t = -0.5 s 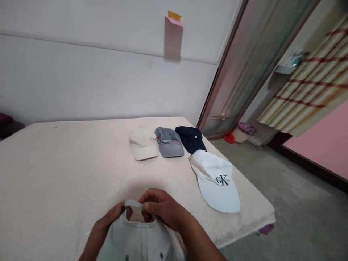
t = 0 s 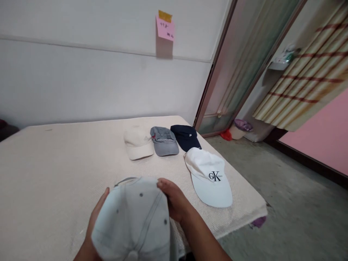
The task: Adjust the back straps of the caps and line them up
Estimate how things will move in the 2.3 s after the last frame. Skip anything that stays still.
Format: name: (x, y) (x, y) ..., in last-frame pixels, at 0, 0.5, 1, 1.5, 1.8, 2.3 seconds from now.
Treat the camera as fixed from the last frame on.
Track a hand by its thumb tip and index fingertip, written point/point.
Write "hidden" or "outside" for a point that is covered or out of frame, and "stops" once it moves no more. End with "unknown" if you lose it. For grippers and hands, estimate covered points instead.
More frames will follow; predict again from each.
pale blue polo cap: (133, 221) (168, 216) (168, 204) (169, 198) (171, 191) (174, 193)
right hand: (158, 185)/(159, 189) (180, 171)/(181, 175) (188, 170)/(182, 167) (183, 180)/(182, 172) (187, 174)/(187, 165) (189, 173)/(188, 165)

